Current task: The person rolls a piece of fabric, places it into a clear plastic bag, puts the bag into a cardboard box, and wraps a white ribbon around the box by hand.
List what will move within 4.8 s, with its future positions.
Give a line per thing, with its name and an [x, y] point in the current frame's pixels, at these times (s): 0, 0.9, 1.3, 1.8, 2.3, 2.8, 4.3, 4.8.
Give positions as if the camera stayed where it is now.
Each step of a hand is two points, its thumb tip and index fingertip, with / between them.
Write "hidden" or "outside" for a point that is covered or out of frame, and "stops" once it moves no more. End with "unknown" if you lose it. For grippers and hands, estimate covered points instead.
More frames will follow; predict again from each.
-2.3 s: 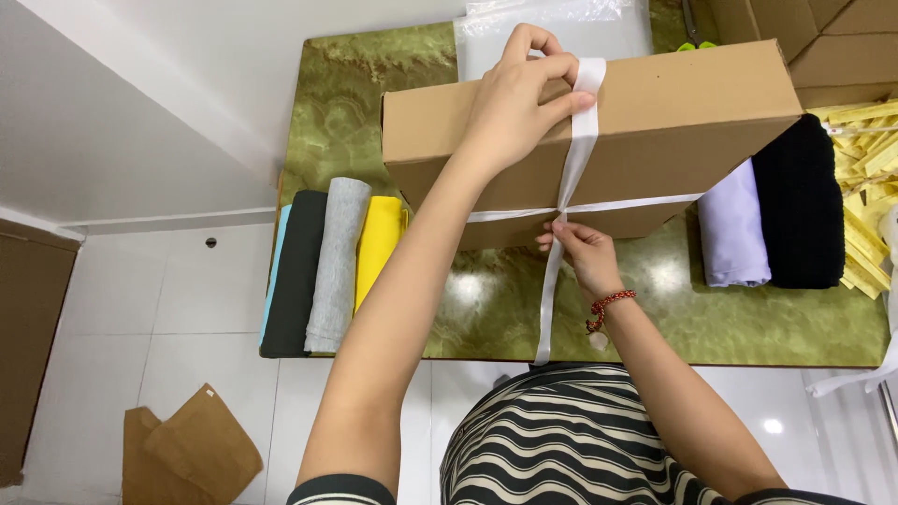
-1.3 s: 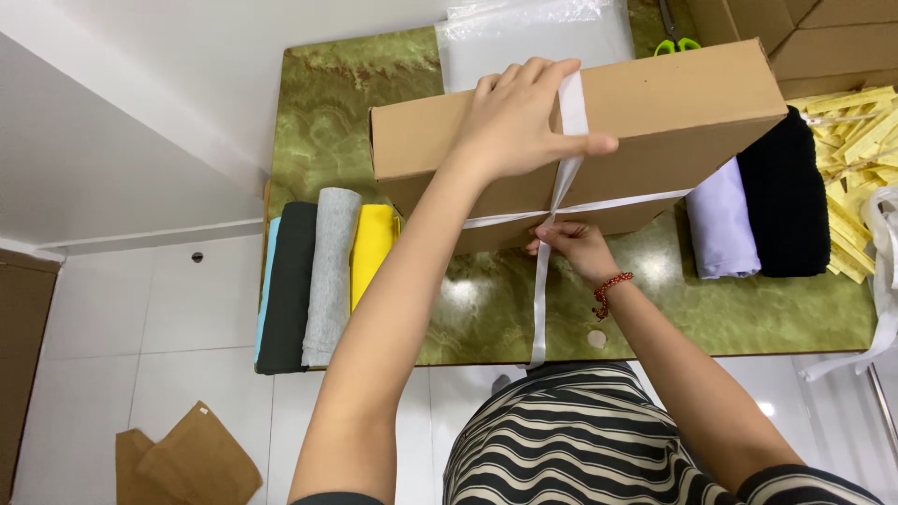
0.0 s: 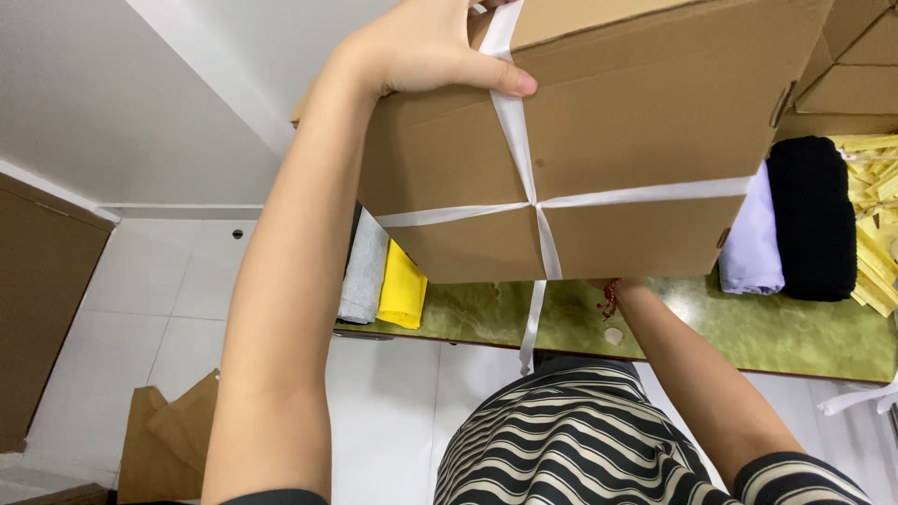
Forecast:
brown cardboard box: [561, 147] [589, 250] [573, 241] [600, 220] [594, 217] [581, 223] stops
white ribbon: [535, 205] [585, 194] [580, 192] [588, 209] [605, 216] [597, 219] [573, 216] [572, 220]
left hand: [526, 86]/[516, 30] [556, 274]/[594, 199] [544, 299]/[577, 246] [608, 305]/[622, 289] [619, 292]/[619, 265] [601, 238]/[597, 252] [584, 224]/[583, 226] [576, 215]/[584, 227]
right hand: [562, 263]/[562, 266] [652, 108]/[622, 104] [635, 99]/[615, 85] [591, 214]/[587, 204] [632, 241]/[638, 221] [619, 260]/[622, 245] [593, 174]/[597, 143] [589, 147]/[578, 132]

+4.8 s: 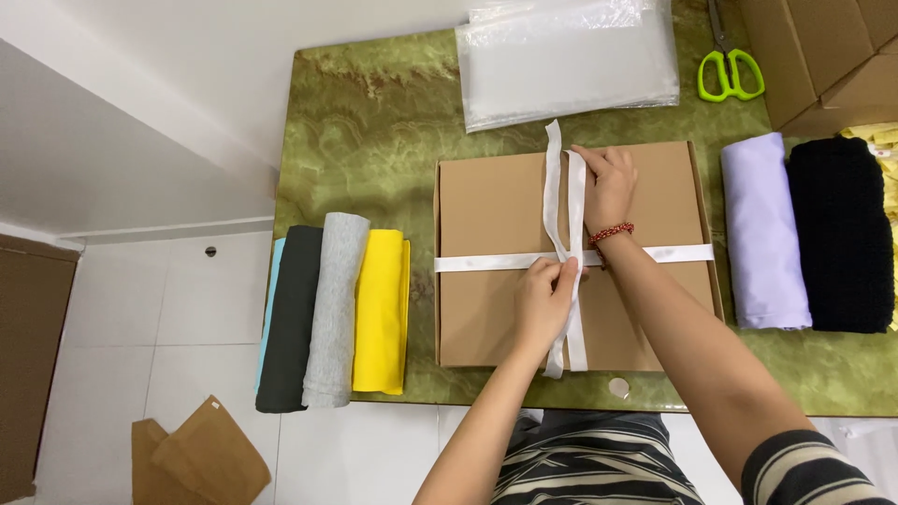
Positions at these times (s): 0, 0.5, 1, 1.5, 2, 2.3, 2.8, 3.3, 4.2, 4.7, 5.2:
white ribbon: [570, 258] [573, 262] [574, 274] [589, 275] [584, 270] [583, 271] [577, 274] [575, 273] [585, 273] [582, 275] [564, 281]
left hand: [575, 261]/[585, 271] [569, 266]/[575, 268] [569, 271]/[576, 283] [577, 282]/[588, 275] [575, 281]/[569, 266] [568, 255]/[564, 246] [553, 195]/[547, 186] [563, 174]/[532, 170] [585, 312]/[571, 306] [579, 305]/[563, 296] [566, 303]/[555, 291]
right hand: [584, 163]/[569, 147] [586, 161]/[572, 153] [606, 201]/[617, 163] [597, 289]/[594, 293] [598, 349]/[602, 346] [592, 353]/[594, 353] [598, 355]/[595, 358] [599, 349]/[597, 352] [595, 345]/[597, 347] [602, 362]/[603, 361] [621, 240]/[618, 241]

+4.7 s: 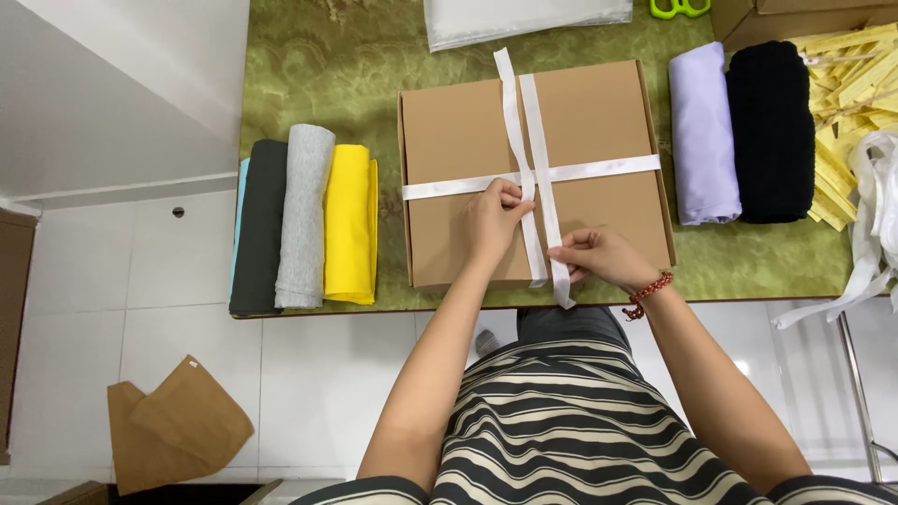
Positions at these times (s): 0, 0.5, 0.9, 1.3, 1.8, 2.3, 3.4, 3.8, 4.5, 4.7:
white ribbon: [535, 175] [517, 178] [515, 178] [516, 178] [519, 179] [520, 179] [532, 176] [529, 178] [540, 178] [539, 176]
left hand: [533, 205]/[518, 198] [520, 202]/[510, 190] [515, 201]/[509, 189] [514, 198]/[510, 188] [513, 199]/[509, 191] [513, 200]/[511, 194] [519, 213]/[491, 193] [521, 245]/[502, 221] [509, 207]/[507, 205] [510, 187]/[504, 179]
right hand: [553, 254]/[554, 255] [565, 130]/[564, 134] [542, 88]/[547, 94] [530, 141]/[539, 136] [553, 201]/[552, 192] [547, 244]/[539, 253] [559, 218]/[554, 197] [528, 135]/[508, 142] [559, 223]/[531, 230] [554, 213]/[528, 220]

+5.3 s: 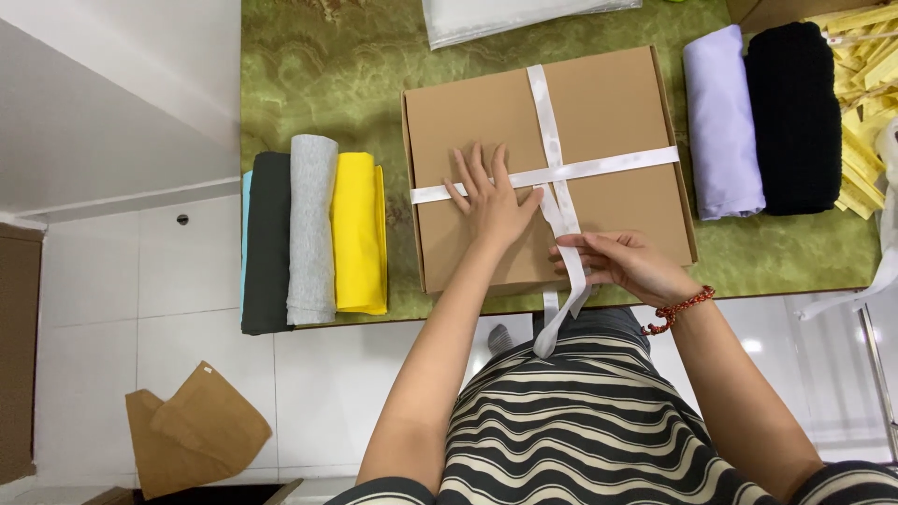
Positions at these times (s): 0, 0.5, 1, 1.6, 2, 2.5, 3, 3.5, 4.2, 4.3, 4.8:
white ribbon: [557, 175] [554, 172] [551, 173] [547, 173] [545, 173] [545, 169] [548, 166] stops
left hand: [539, 197]/[500, 149] [533, 181]/[516, 127] [526, 125]/[522, 123] [534, 155]/[528, 135] [536, 109]/[528, 105] [543, 103]/[532, 119] [572, 176]/[543, 172] [566, 197]/[557, 193] [570, 184]/[561, 179] [570, 179]/[561, 173] [569, 184]/[551, 171]
right hand: [584, 235]/[555, 241] [567, 214]/[544, 215] [554, 177]/[549, 173] [547, 151]/[546, 144] [542, 159]/[544, 148] [531, 88]/[538, 83] [527, 129]/[533, 133] [529, 128]/[533, 131] [526, 98]/[534, 96] [518, 96]/[527, 92] [515, 86]/[525, 87]

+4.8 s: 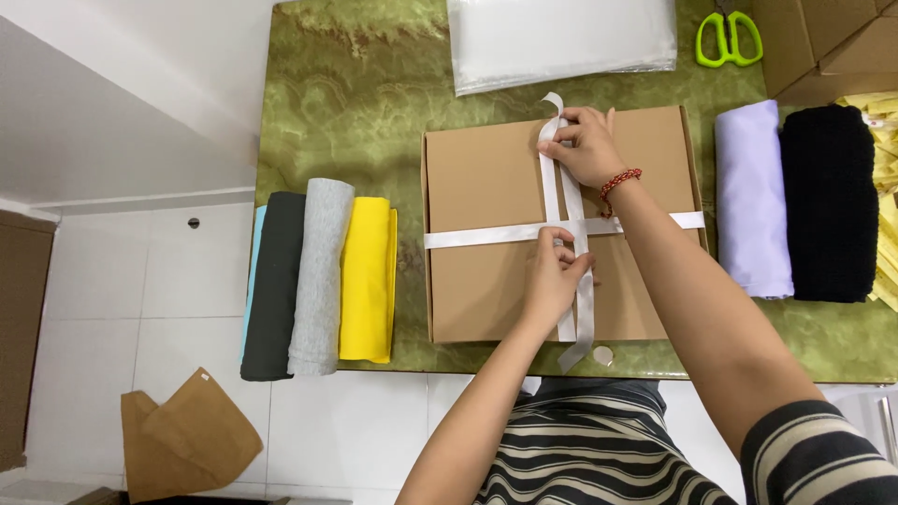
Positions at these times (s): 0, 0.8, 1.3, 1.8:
left hand: [590, 257]/[572, 241] [579, 252]/[570, 242] [551, 243]/[583, 231] [549, 251]/[583, 226]
right hand: [540, 146]/[550, 147] [624, 137]/[616, 149] [627, 142]/[619, 152] [644, 171]/[633, 188]

